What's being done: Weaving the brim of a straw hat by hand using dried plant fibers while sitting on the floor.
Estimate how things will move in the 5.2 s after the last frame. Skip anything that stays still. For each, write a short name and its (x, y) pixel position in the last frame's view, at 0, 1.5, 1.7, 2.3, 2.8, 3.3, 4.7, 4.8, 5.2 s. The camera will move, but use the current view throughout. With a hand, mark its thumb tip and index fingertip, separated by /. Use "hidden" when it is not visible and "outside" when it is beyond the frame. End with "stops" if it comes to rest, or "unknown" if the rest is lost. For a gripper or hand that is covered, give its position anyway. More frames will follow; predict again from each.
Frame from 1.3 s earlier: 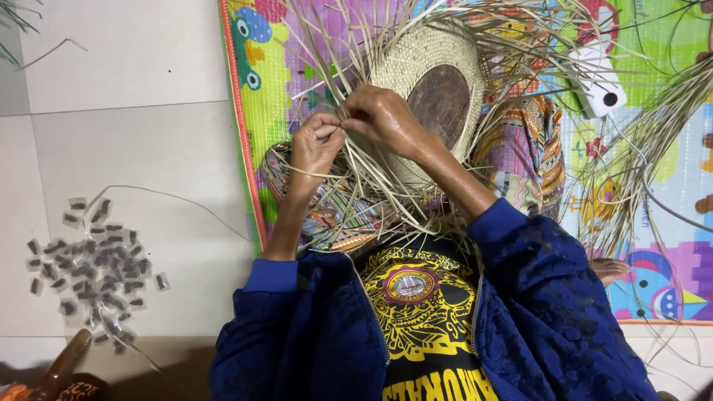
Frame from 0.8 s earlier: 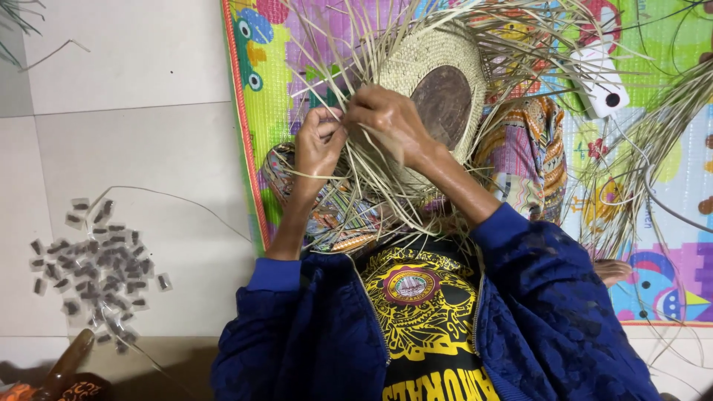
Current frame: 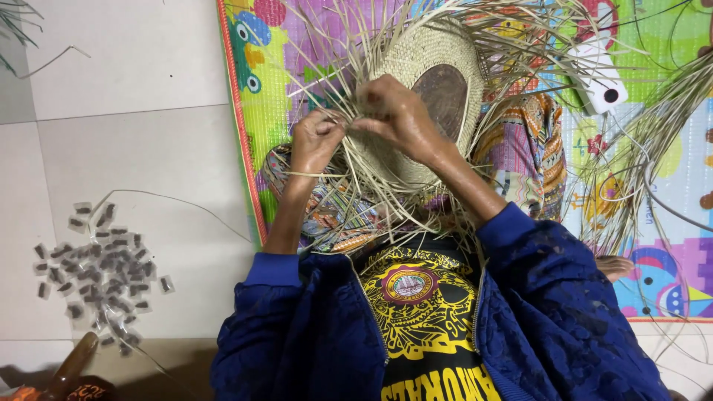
left hand: (345, 128)/(344, 120) (346, 123)/(348, 124) (349, 126)/(351, 132) (350, 124)/(355, 131) (350, 119)/(350, 127) (350, 124)/(341, 144) (356, 117)/(349, 116) (351, 115)/(350, 118) (359, 115)/(338, 146)
right hand: (353, 122)/(360, 99) (362, 135)/(365, 132) (366, 134)/(361, 129) (349, 117)/(350, 111) (364, 137)/(365, 134) (347, 105)/(352, 100) (358, 118)/(357, 106) (357, 121)/(362, 115) (382, 167)/(375, 173)

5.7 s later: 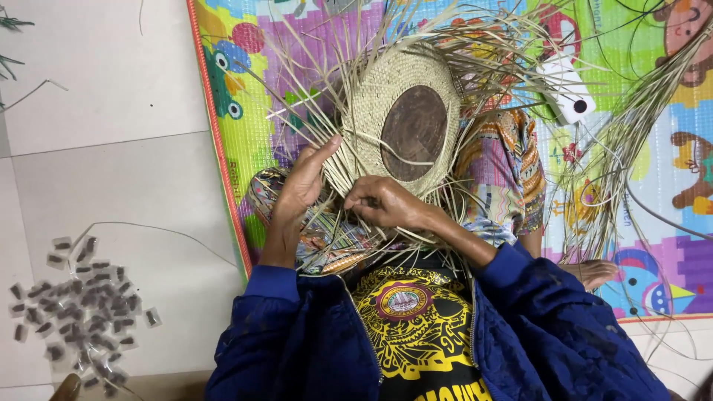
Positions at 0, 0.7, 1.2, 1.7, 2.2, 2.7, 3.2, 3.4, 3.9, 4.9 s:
left hand: (336, 144)/(334, 148) (347, 141)/(343, 141) (339, 139)/(322, 111) (339, 140)/(299, 104) (354, 135)/(345, 121) (315, 168)/(321, 148) (324, 158)/(320, 152) (318, 152)/(318, 148) (316, 153)/(319, 151) (322, 145)/(331, 146)
right hand: (355, 211)/(349, 205) (352, 145)/(347, 128) (351, 151)/(348, 144) (355, 148)/(343, 133) (327, 190)/(330, 186) (293, 244)/(289, 234) (280, 259)/(260, 238) (280, 239)/(260, 226) (346, 144)/(332, 133) (332, 135)/(333, 130)

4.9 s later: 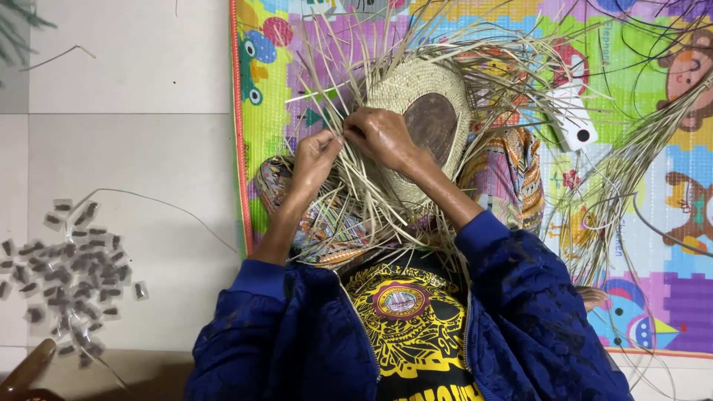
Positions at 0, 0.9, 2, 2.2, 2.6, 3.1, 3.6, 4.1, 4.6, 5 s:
left hand: (341, 141)/(349, 144) (343, 142)/(336, 132) (352, 146)/(345, 134) (353, 141)/(351, 136) (347, 143)/(344, 129) (344, 147)/(347, 136) (346, 136)/(343, 128) (345, 140)/(343, 126) (343, 139)/(346, 136) (341, 137)/(344, 144)
right hand: (348, 134)/(350, 129) (354, 118)/(355, 125) (350, 140)/(357, 140) (348, 141)/(352, 136) (356, 157)/(355, 154) (344, 142)/(353, 127) (354, 138)/(357, 128) (350, 139)/(346, 131) (351, 148)/(355, 139) (356, 133)/(351, 135)

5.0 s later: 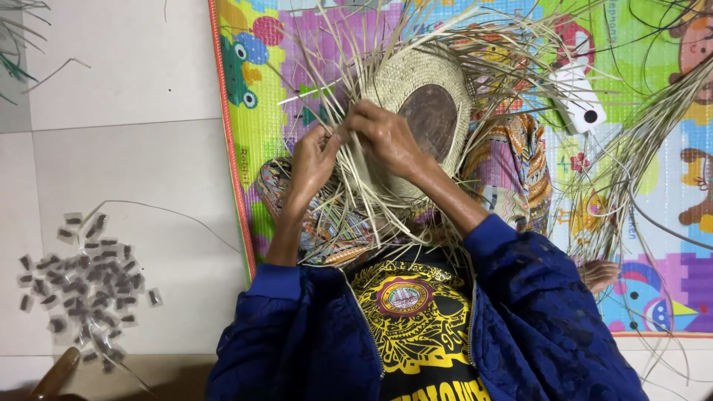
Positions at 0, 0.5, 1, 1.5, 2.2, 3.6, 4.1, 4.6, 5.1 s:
left hand: (337, 134)/(341, 140) (341, 132)/(343, 142) (344, 134)/(338, 131) (340, 136)/(344, 143) (347, 126)/(342, 132) (353, 130)/(347, 141) (359, 137)/(360, 136) (351, 131)/(351, 136) (343, 135)/(338, 148)
right hand: (352, 129)/(348, 131) (348, 138)/(345, 133) (346, 137)/(347, 123) (354, 132)/(352, 131) (362, 143)/(359, 140) (361, 144)/(363, 139) (355, 105)/(352, 103) (361, 131)/(364, 121) (366, 172)/(363, 166)

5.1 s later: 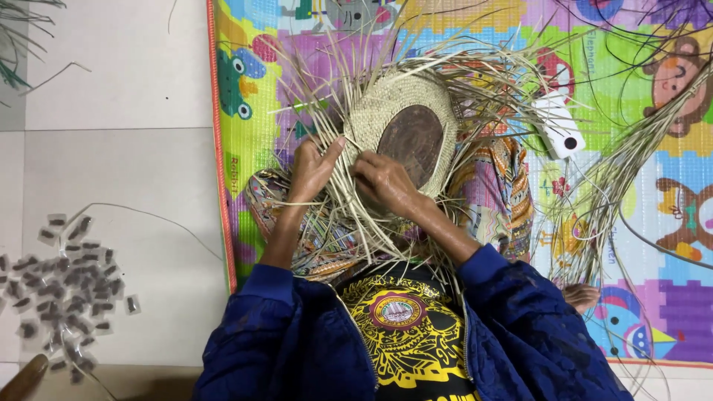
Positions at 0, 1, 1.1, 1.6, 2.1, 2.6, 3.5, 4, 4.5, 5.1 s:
partly woven straw hat on wooden form: (399, 143) (411, 139) (411, 139) (415, 137) (411, 142) (405, 137) (407, 135) (409, 135) (405, 134) (403, 134)
left hand: (337, 144)/(331, 157) (358, 145)/(342, 141) (356, 144)/(344, 138) (340, 196)/(344, 144) (336, 154)/(337, 145) (329, 154)/(329, 151) (329, 142)/(333, 133) (332, 139)/(329, 132) (328, 148)/(325, 139) (326, 143)/(321, 130)
right hand: (358, 181)/(356, 175) (365, 149)/(356, 137) (365, 151)/(363, 141) (296, 205)/(303, 193) (285, 230)/(280, 207) (331, 174)/(324, 159) (366, 150)/(366, 144) (356, 156)/(357, 147) (329, 146)/(334, 143) (335, 160)/(339, 154)

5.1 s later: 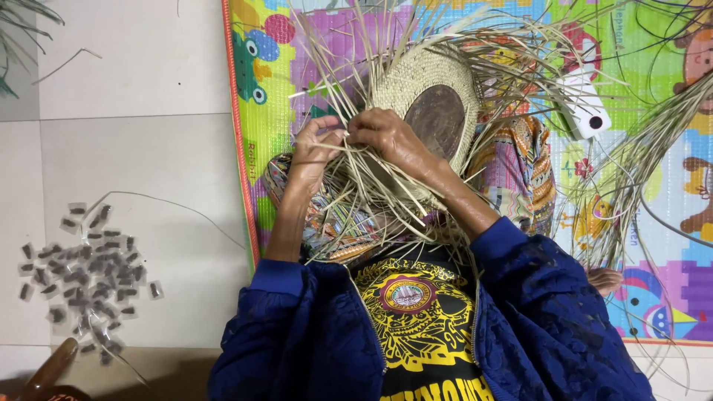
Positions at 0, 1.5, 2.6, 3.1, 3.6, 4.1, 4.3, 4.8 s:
left hand: (341, 133)/(336, 119) (343, 133)/(344, 129) (352, 128)/(355, 132) (348, 134)/(351, 137) (352, 127)/(349, 127) (356, 134)/(357, 142) (358, 132)/(357, 145) (361, 126)/(357, 129)
right hand: (350, 150)/(354, 144) (351, 129)/(354, 126) (370, 142)/(371, 141) (369, 133)/(364, 128) (351, 124)/(357, 110) (370, 145)/(372, 139) (365, 125)/(362, 126) (362, 128)/(367, 117)

